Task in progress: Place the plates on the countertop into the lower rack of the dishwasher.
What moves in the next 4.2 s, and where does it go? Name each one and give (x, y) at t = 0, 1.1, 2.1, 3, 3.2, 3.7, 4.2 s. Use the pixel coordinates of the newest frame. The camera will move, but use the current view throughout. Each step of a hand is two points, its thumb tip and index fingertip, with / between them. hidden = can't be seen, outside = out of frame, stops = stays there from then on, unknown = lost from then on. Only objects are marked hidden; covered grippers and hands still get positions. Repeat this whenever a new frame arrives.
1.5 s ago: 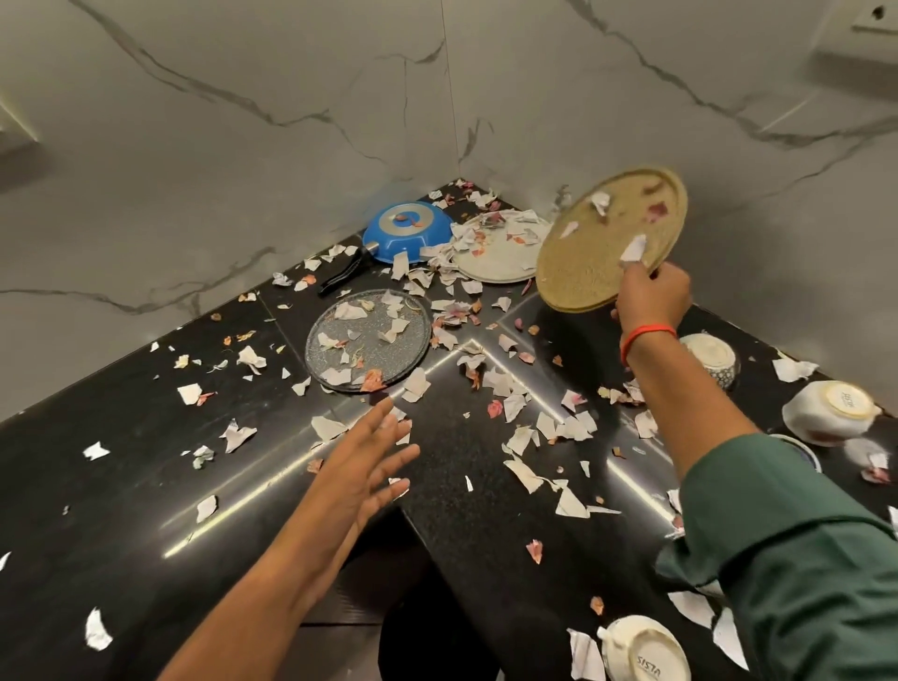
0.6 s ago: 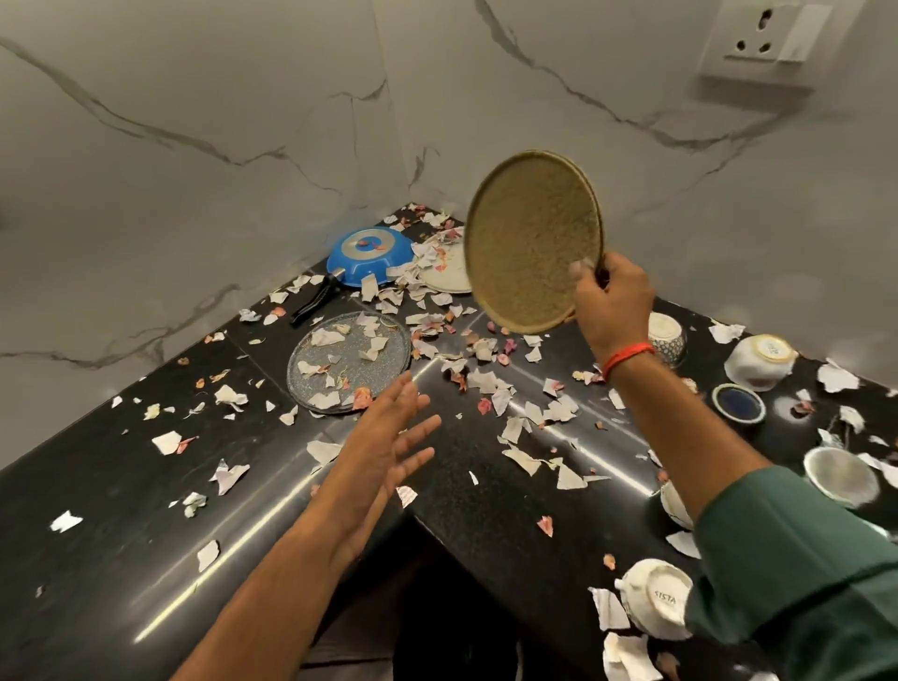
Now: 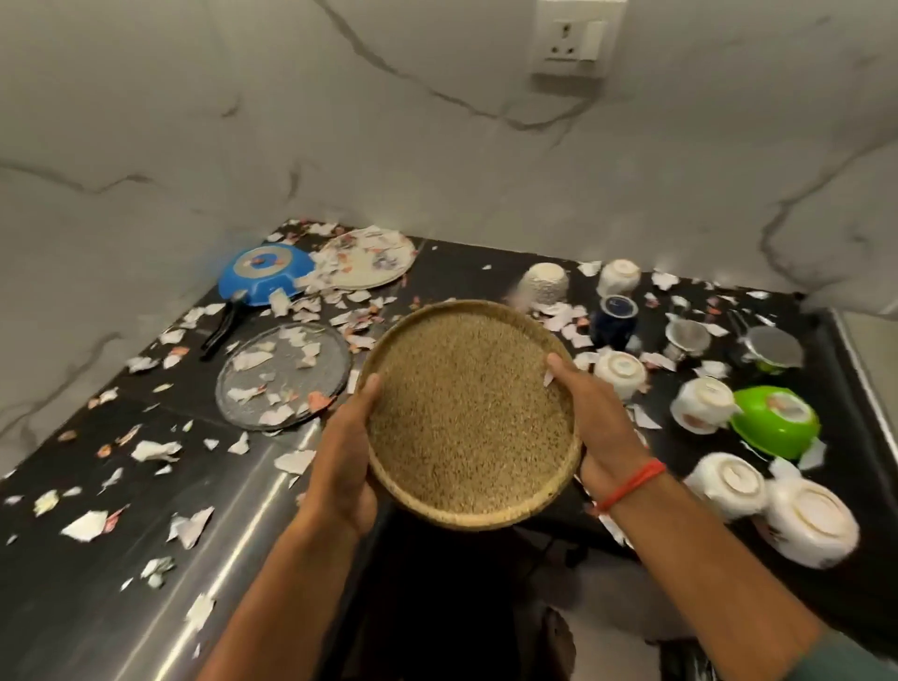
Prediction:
tan speckled plate: (471, 414) outside (453, 330) (608, 366) (800, 555) outside outside
left hand: (376, 378)/(402, 380) (875, 597)/(866, 581) (434, 321)/(445, 292) (535, 312)/(565, 310) (701, 444)/(735, 451) outside outside
right hand: (547, 357)/(525, 358) outside (645, 447)/(644, 409) (800, 486)/(806, 445) outside outside outside

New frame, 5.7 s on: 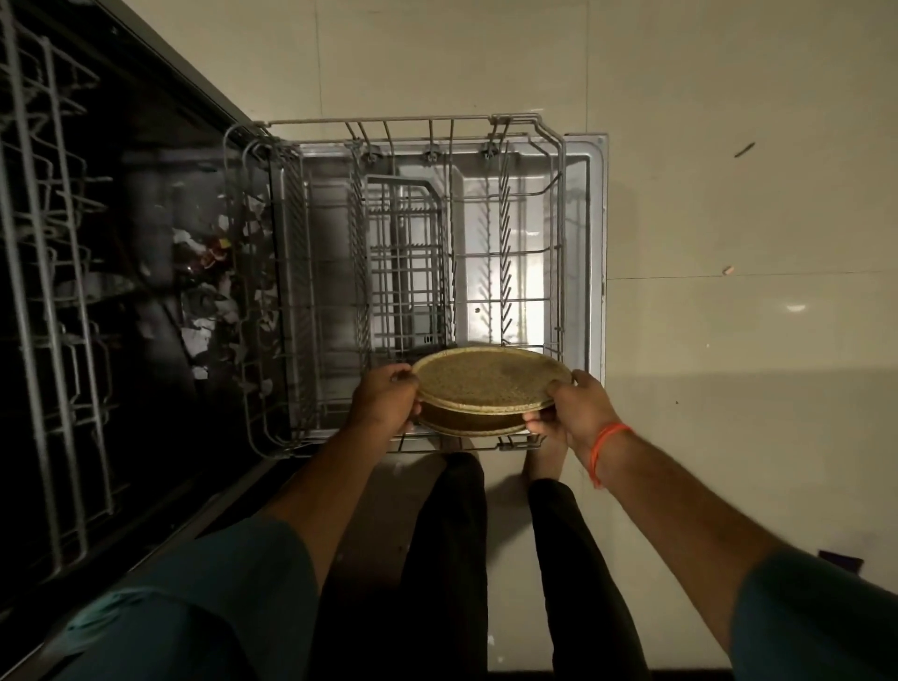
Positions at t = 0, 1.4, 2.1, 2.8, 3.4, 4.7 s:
tan speckled plate: (488, 379) (479, 379) (474, 376) (480, 366) (477, 354) (490, 344)
left hand: (412, 374)/(412, 363) (416, 387)/(407, 367) (411, 379)/(423, 376) (421, 370)/(435, 362) (416, 370)/(428, 361) (433, 376)/(428, 355)
right hand: (550, 387)/(553, 374) (535, 383)/(551, 379) (534, 382)/(529, 382) (538, 366)/(533, 365) (539, 356)/(532, 354) (535, 361)/(554, 329)

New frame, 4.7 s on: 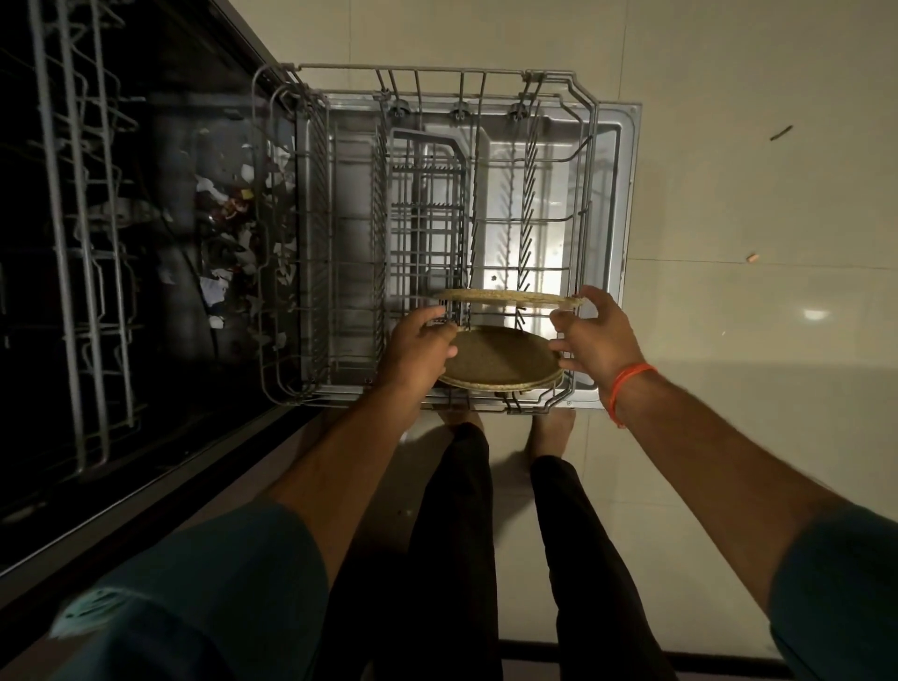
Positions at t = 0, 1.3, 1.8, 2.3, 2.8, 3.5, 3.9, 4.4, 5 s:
tan speckled plate: (508, 299) (491, 307) stops

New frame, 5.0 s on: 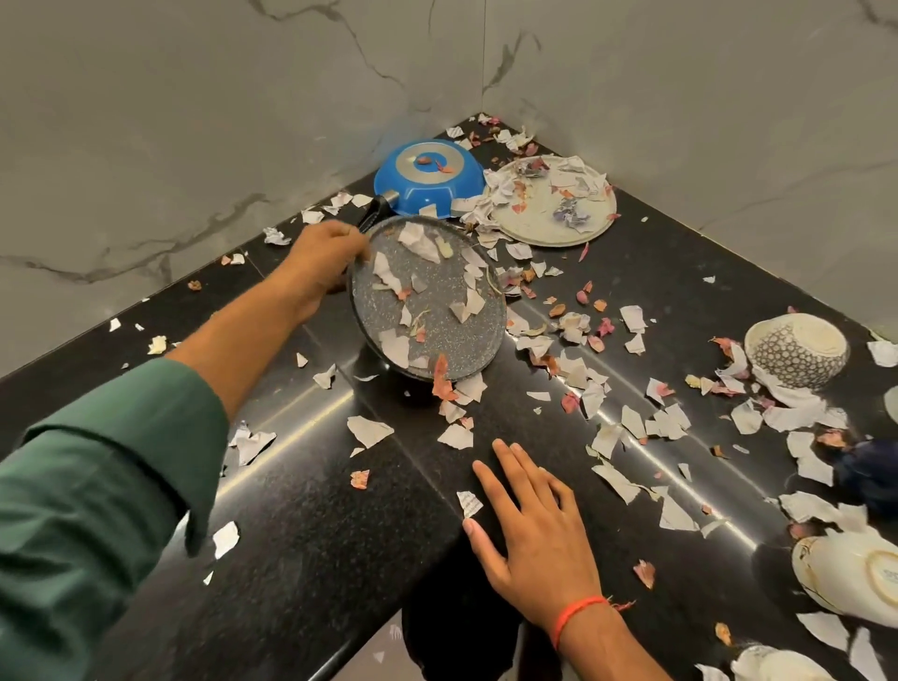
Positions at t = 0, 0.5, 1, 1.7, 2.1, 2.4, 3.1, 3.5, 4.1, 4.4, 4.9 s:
dark gray speckled plate: (427, 298) (455, 292) (425, 346) (610, 494) outside outside outside outside outside outside outside
left hand: (368, 259)/(365, 249) (427, 289)/(449, 244) (375, 359)/(422, 325) (535, 538)/(559, 498) outside unknown
right hand: (471, 518)/(481, 464) (470, 517)/(480, 462) (469, 524)/(479, 456) (760, 583)/(714, 530) outside unknown

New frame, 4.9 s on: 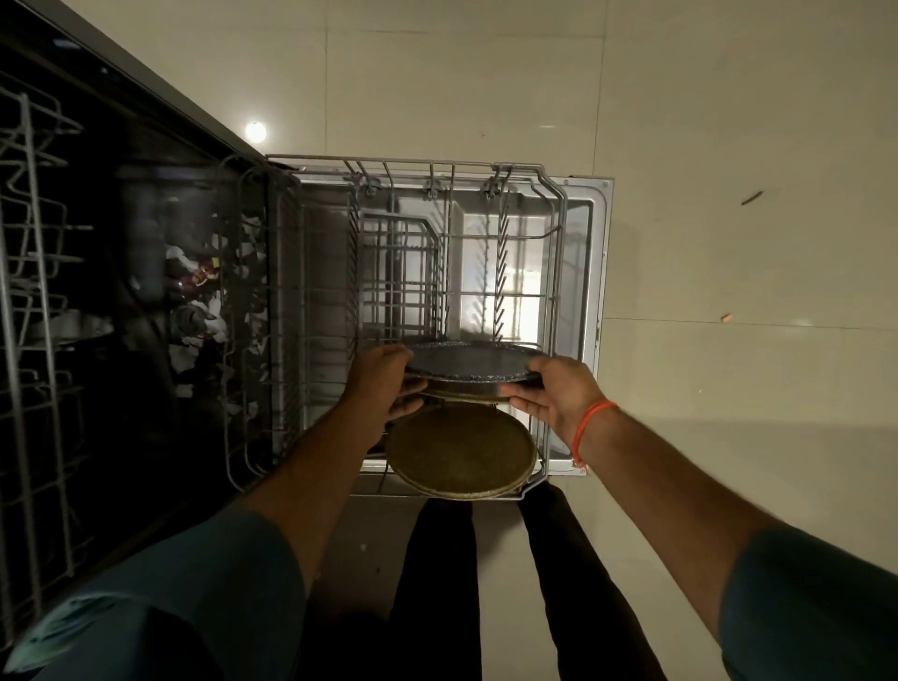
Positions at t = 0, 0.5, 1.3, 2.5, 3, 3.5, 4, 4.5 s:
dark gray speckled plate: (470, 362) (482, 323) (475, 322) (475, 322) (479, 325) (479, 322) (453, 336) (467, 275)
left hand: (406, 356)/(414, 350) (416, 333)/(422, 328) (410, 372)/(412, 359) (365, 450)/(370, 428) (397, 352)/(402, 342) (437, 327)/(442, 322) (393, 310)/(413, 337) (440, 359)/(449, 380)
right hand: (530, 370)/(524, 363) (532, 341)/(532, 332) (527, 369)/(524, 357) (495, 390)/(488, 379) (533, 321)/(545, 300) (516, 315)/(518, 307) (479, 331)/(485, 327) (488, 299)/(514, 293)

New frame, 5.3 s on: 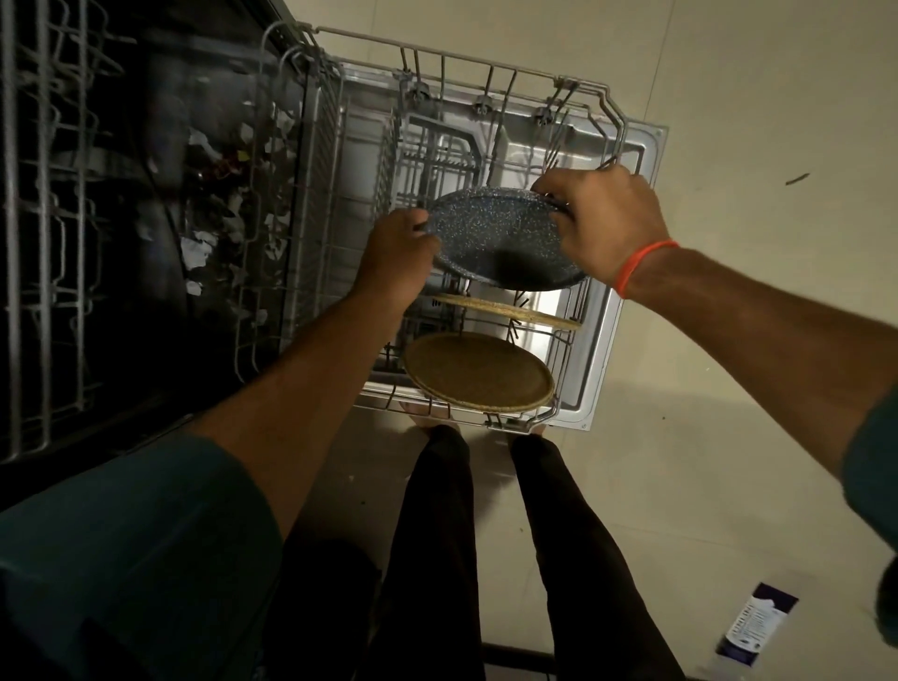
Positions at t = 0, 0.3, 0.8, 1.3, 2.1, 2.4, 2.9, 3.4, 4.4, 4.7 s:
dark gray speckled plate: (505, 239) (507, 232) (499, 239) (502, 250) (496, 259) (496, 259) (496, 259) hidden hidden hidden
left hand: (433, 242)/(441, 220) (438, 234)/(431, 195) (434, 245)/(434, 193) (451, 262)/(453, 224) (453, 258)/(422, 205) (399, 299)/(332, 192) unknown
right hand: (558, 210)/(540, 186) (559, 202)/(542, 179) (544, 215)/(526, 191) (553, 242)/(535, 218) (515, 232)/(545, 153) (480, 247)/(535, 121) unknown

